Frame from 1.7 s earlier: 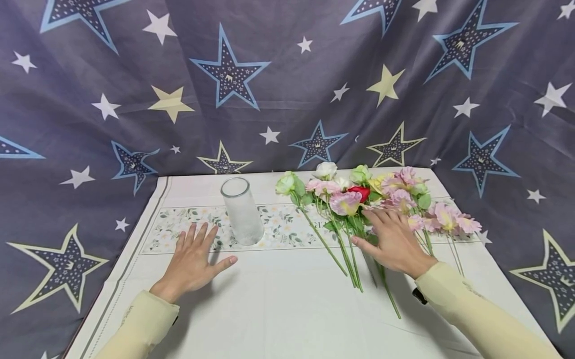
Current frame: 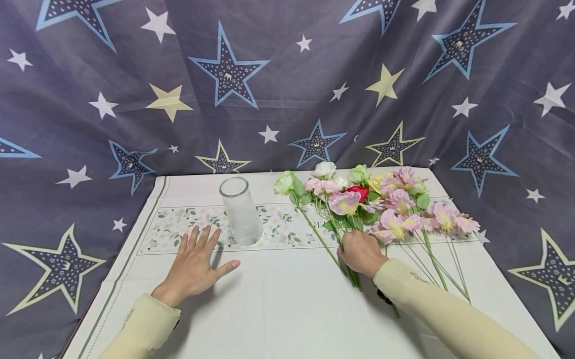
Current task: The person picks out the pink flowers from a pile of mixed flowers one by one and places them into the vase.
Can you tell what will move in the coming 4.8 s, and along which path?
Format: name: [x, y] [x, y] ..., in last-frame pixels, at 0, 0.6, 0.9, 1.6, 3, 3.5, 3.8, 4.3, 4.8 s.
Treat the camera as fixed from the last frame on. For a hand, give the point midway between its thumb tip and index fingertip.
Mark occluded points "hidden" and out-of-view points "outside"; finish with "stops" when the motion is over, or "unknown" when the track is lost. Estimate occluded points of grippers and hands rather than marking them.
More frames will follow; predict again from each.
pink peony stem with two blooms: [325, 187] [328, 185] [329, 180] [329, 170] [320, 162] [307, 166] [302, 170] stops
right hand: [336, 250] [336, 245] [335, 243] [331, 236] [317, 239] [306, 247] [301, 251] stops

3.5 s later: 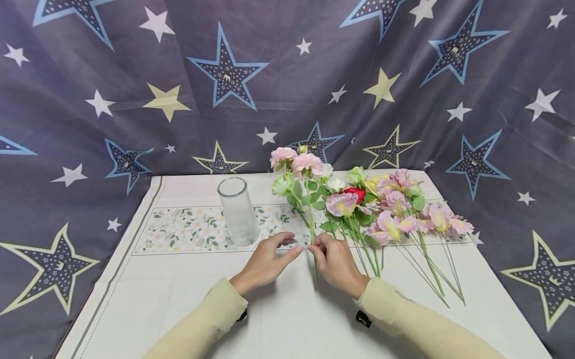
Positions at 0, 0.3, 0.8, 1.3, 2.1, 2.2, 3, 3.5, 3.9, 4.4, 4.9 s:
pink peony stem with two blooms: [305, 168] [300, 171] [298, 173] [296, 172] [293, 157] [292, 155] [274, 128] [249, 103] [230, 85] [193, 64] [174, 51]
left hand: [291, 239] [298, 233] [301, 237] [300, 239] [291, 227] [290, 225] [275, 205] [258, 186] [244, 175] [224, 156] [213, 144]
right hand: [304, 248] [299, 251] [298, 255] [296, 255] [308, 233] [310, 232] [321, 232] [321, 235] [316, 232] [312, 233] [311, 232]

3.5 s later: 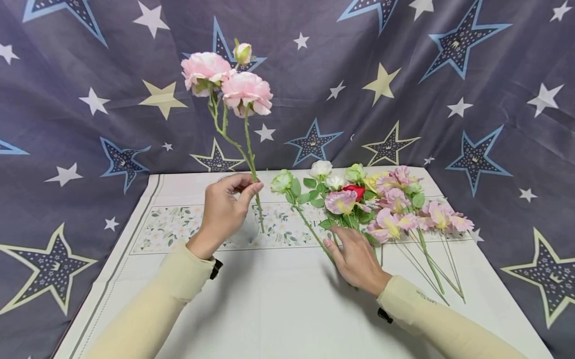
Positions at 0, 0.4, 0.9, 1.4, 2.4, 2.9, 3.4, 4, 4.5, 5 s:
pink peony stem with two blooms: [245, 100] [225, 82] [186, 60] [167, 46] [210, 103] [216, 117] [231, 146] stops
left hand: [255, 185] [241, 174] [220, 155] [209, 143] [223, 174] [224, 179] [222, 185] [239, 202] [255, 217] [264, 230]
right hand: [319, 233] [315, 231] [310, 232] [310, 231] [309, 232] [310, 233] [311, 232] [320, 229] [332, 226] [343, 241]

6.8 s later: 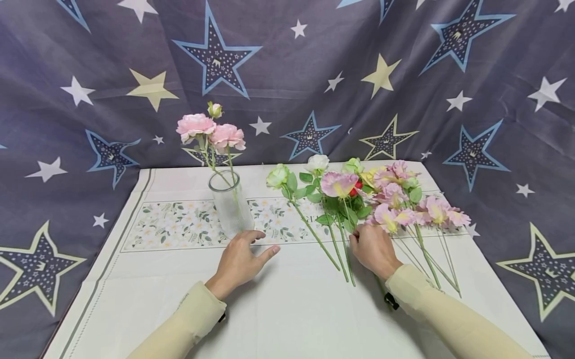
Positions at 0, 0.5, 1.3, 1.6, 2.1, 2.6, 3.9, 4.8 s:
pink and yellow iris: [339, 184] [326, 177] [313, 170] [309, 168] [300, 168] [288, 172] [279, 175] [266, 164]
left hand: [265, 241] [264, 241] [265, 241] [267, 240] [272, 237] [280, 231] [289, 220] [275, 212]
right hand: [346, 239] [335, 232] [321, 229] [316, 229] [307, 230] [298, 233] [289, 236] [299, 225]

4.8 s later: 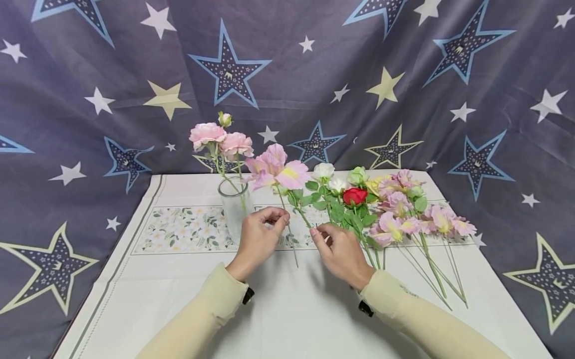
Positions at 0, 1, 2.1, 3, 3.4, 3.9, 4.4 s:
pink and yellow iris: [274, 170] [222, 128] [171, 102] [196, 130] [209, 148] [220, 184] [220, 184]
left hand: [282, 216] [245, 177] [206, 149] [217, 168] [224, 182] [220, 198] [221, 216]
right hand: [304, 230] [310, 228] [310, 224] [308, 224] [310, 224] [313, 224] [316, 224]

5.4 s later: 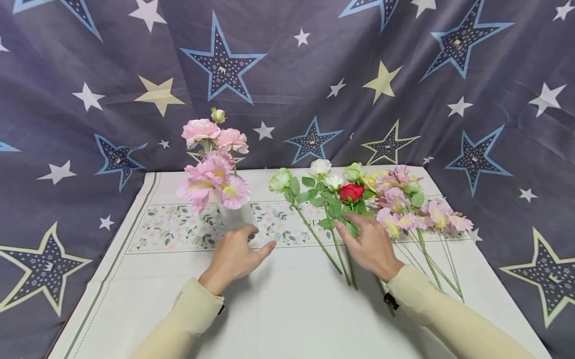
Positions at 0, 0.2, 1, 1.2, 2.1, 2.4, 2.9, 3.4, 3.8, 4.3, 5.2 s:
pink and yellow iris: [392, 221] [392, 221] [392, 221] [392, 221] [392, 221] [392, 221] [385, 222] [380, 212] [374, 203] [367, 191] [347, 180]
left hand: [259, 236] [267, 235] [273, 234] stops
right hand: [331, 218] [336, 218] [354, 218] [362, 217] [405, 246] [409, 258] [413, 262] [397, 254] [384, 246] [371, 234] [345, 225]

